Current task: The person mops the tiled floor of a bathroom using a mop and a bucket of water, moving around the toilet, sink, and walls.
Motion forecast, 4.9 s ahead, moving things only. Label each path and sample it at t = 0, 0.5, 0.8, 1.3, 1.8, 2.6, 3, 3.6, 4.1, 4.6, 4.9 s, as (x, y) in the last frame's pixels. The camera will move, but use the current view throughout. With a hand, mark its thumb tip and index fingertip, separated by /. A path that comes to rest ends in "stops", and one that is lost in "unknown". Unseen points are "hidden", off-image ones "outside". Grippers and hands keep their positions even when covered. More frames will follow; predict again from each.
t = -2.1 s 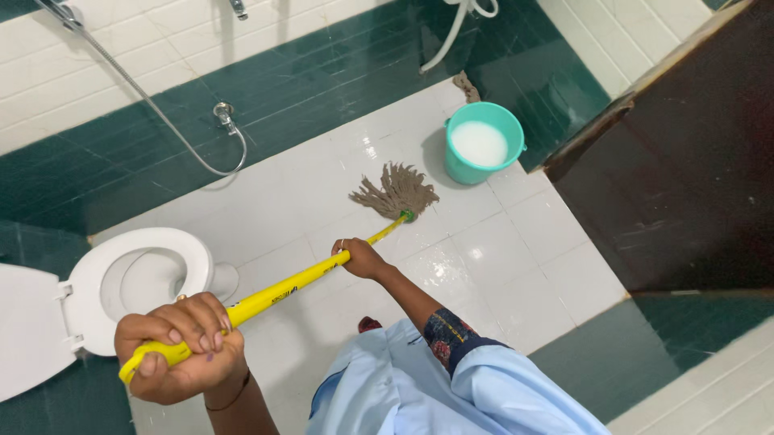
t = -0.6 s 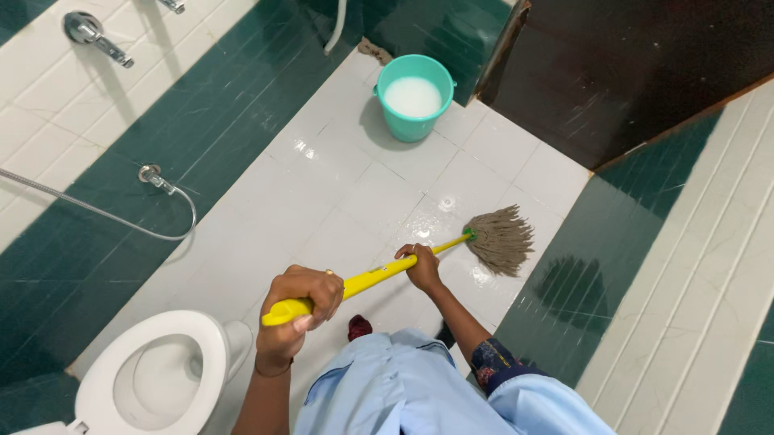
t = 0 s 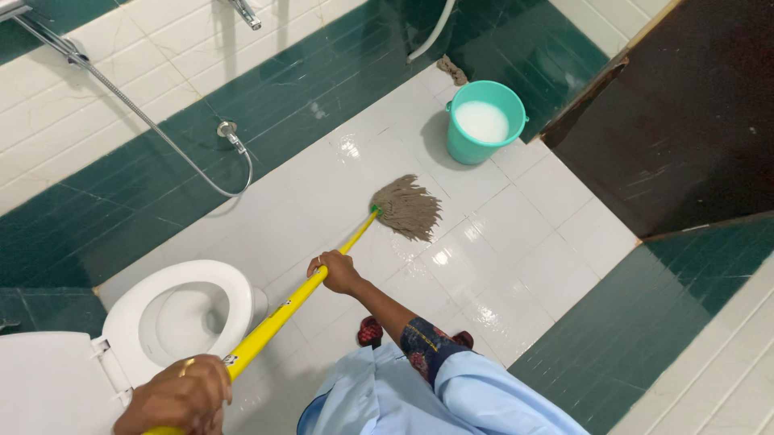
yellow-handled string mop: (310, 285) (344, 316) (427, 291) (527, 273) (396, 241) (247, 290) (263, 324) (438, 300) (498, 272) (436, 248) (446, 269)
left hand: (192, 424)/(176, 428) outside (343, 393)/(348, 378) (512, 300)/(504, 296) (317, 254)/(324, 260) (167, 430)/(182, 419) outside (355, 349)/(360, 351) (456, 284)/(446, 281) (392, 130)/(394, 142) (502, 123)/(490, 139)
right hand: (325, 273)/(311, 275) (362, 305)/(345, 303) (431, 276)/(424, 275) (518, 261)/(514, 260) (406, 234)/(403, 234) (276, 259)/(269, 268) (291, 301)/(285, 299) (444, 285)/(441, 279) (495, 273)/(503, 263) (435, 279)/(444, 263) (431, 303)/(445, 289)

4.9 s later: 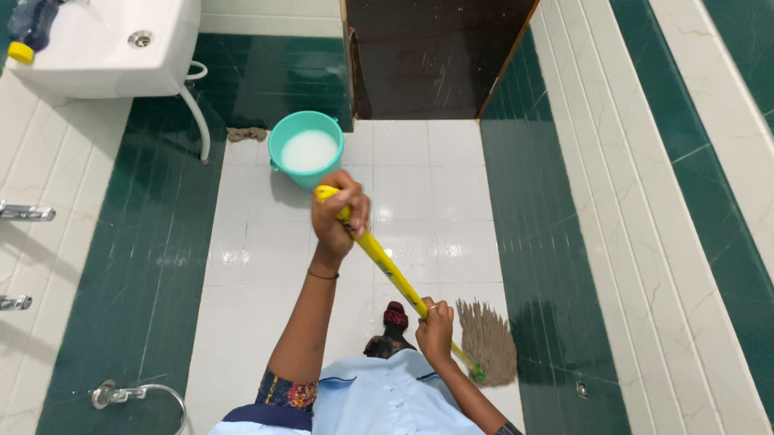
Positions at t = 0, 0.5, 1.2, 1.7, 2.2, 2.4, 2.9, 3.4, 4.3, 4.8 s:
yellow-handled string mop: (414, 300) (414, 207) (409, 99) (352, 119) (287, 184) (271, 201) (293, 255) (393, 356) (265, 250) (205, 225)
left hand: (344, 190)/(347, 205) (370, 80)/(366, 95) (368, 44)/(366, 58) (321, 122)/(316, 137) (213, 215)/(223, 229) (127, 218)/(146, 230) (130, 184)/(142, 199) (347, 261)/(344, 272) (99, 206)/(100, 222) outside
right hand: (426, 320)/(422, 300) (423, 243)/(420, 235) (418, 131)/(414, 132) (363, 134)/(361, 139) (310, 198)/(309, 194) (305, 213)/(299, 209) (331, 274)/(328, 266) (405, 367)/(412, 360) (310, 262)/(303, 255) (252, 236)/(239, 227)

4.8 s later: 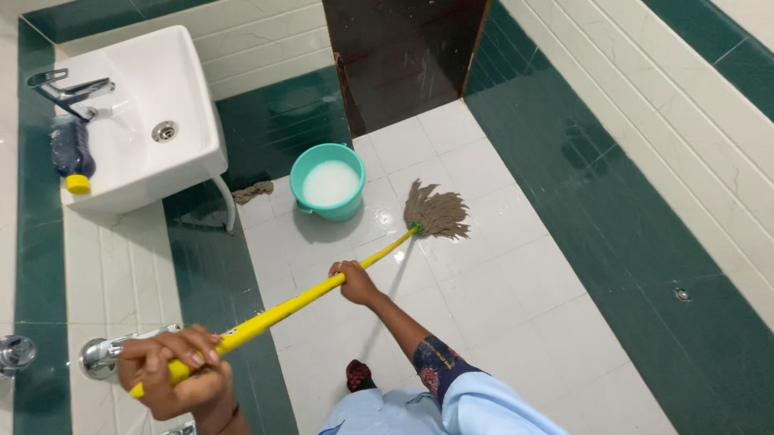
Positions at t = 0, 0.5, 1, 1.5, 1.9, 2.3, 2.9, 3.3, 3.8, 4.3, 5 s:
yellow-handled string mop: (329, 285) (407, 316) (548, 352) (539, 366) (457, 304) (365, 276) (317, 339) (399, 349) (522, 302) (465, 257) (309, 265)
left hand: (160, 354)/(174, 360) (233, 338)/(248, 341) (484, 264)/(485, 276) (481, 297)/(479, 310) (357, 285)/(360, 295) (263, 342)/(269, 349) outside outside (511, 239)/(504, 257) (448, 208)/(431, 232) (249, 305)/(257, 316)
right hand: (349, 282)/(333, 279) (418, 318)/(406, 309) (531, 367)/(528, 351) (524, 372)/(522, 365) (455, 304)/(455, 302) (374, 271)/(372, 271) (333, 332)/(326, 328) (405, 336)/(401, 331) (512, 310)/(517, 299) (463, 253)/(467, 255) (331, 263)/(325, 261)

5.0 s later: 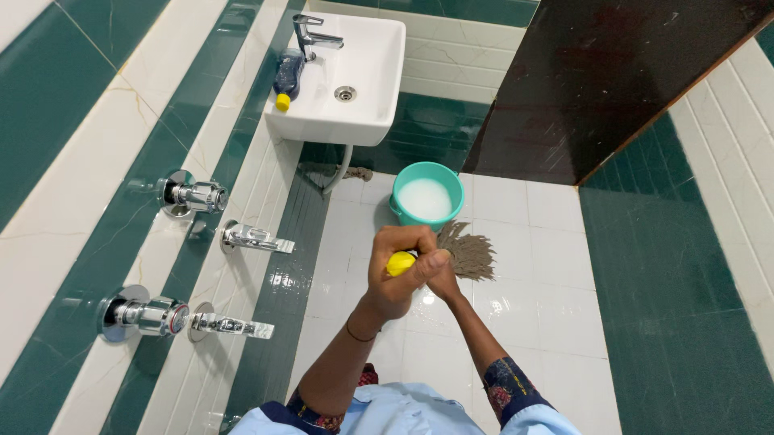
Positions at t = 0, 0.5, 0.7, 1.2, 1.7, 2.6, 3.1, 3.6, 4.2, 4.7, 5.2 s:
yellow-handled string mop: (426, 259) (389, 343) (433, 351) (517, 356) (398, 296) (338, 370) (460, 369) (518, 375) (460, 364) (296, 374) outside
left hand: (436, 260)/(421, 273) (257, 309)/(279, 308) (344, 311)/(356, 313) (488, 338)/(473, 347) (341, 299)/(327, 311) outside outside (496, 433)/(491, 420) (422, 412)/(428, 409) outside outside
right hand: (418, 268)/(413, 264) (391, 347)/(394, 338) (433, 355)/(435, 350) (515, 348)/(515, 342) (409, 295)/(406, 292) (338, 356)/(337, 352) (444, 346)/(441, 345) (503, 354)/(501, 353) (455, 349)/(449, 339) (316, 354)/(302, 348) (300, 418)/(292, 413)

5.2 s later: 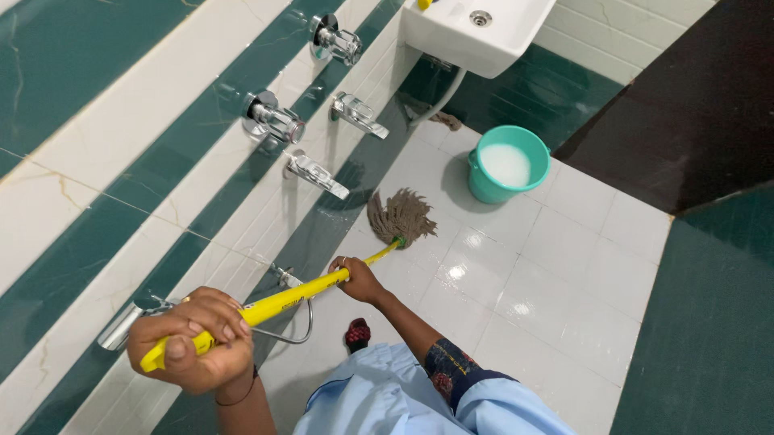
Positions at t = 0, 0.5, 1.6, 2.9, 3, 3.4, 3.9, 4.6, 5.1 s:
yellow-handled string mop: (329, 280) (434, 304) (565, 346) (297, 292) (307, 302) (400, 322) (557, 351) (722, 376) (756, 380)
left hand: (176, 330)/(191, 324) (343, 331)/(348, 315) (587, 340)/(580, 346) (91, 330)/(129, 328) (106, 335)/(131, 338) (263, 300)/(243, 298) (541, 293)/(538, 297) outside outside
right hand: (338, 281)/(333, 274) (431, 304)/(425, 295) (536, 330)/(538, 326) (314, 294)/(304, 286) (327, 305)/(317, 296) (411, 325)/(400, 315) (535, 349)/(532, 338) (636, 370)/(649, 376) (649, 366)/(658, 381)

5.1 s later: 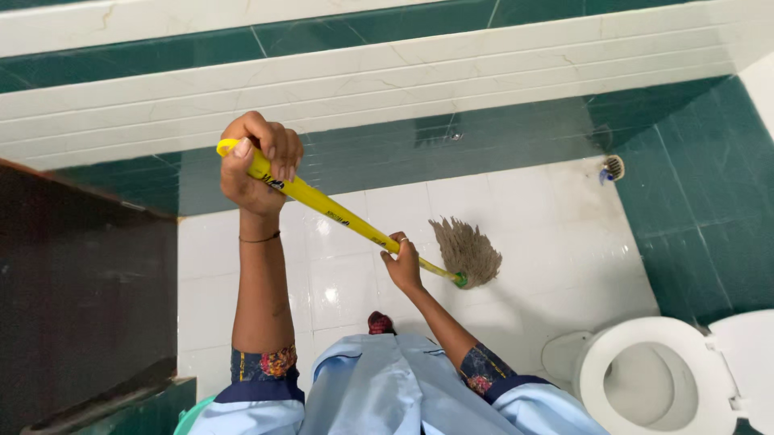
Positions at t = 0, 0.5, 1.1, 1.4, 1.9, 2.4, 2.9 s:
yellow-handled string mop: (379, 238) (419, 338) outside (416, 383) (294, 215) (227, 210) (254, 319)
left hand: (243, 140)/(264, 155) (346, 242)/(359, 251) outside (338, 401)/(363, 400) (129, 197)/(146, 193) outside/(6, 115) (63, 265)/(82, 266)
right hand: (382, 249)/(389, 238) (419, 330)/(431, 322) (463, 432)/(476, 431) (431, 358)/(445, 355) (342, 224)/(340, 214) (292, 231)/(283, 218) (309, 323)/(305, 313)

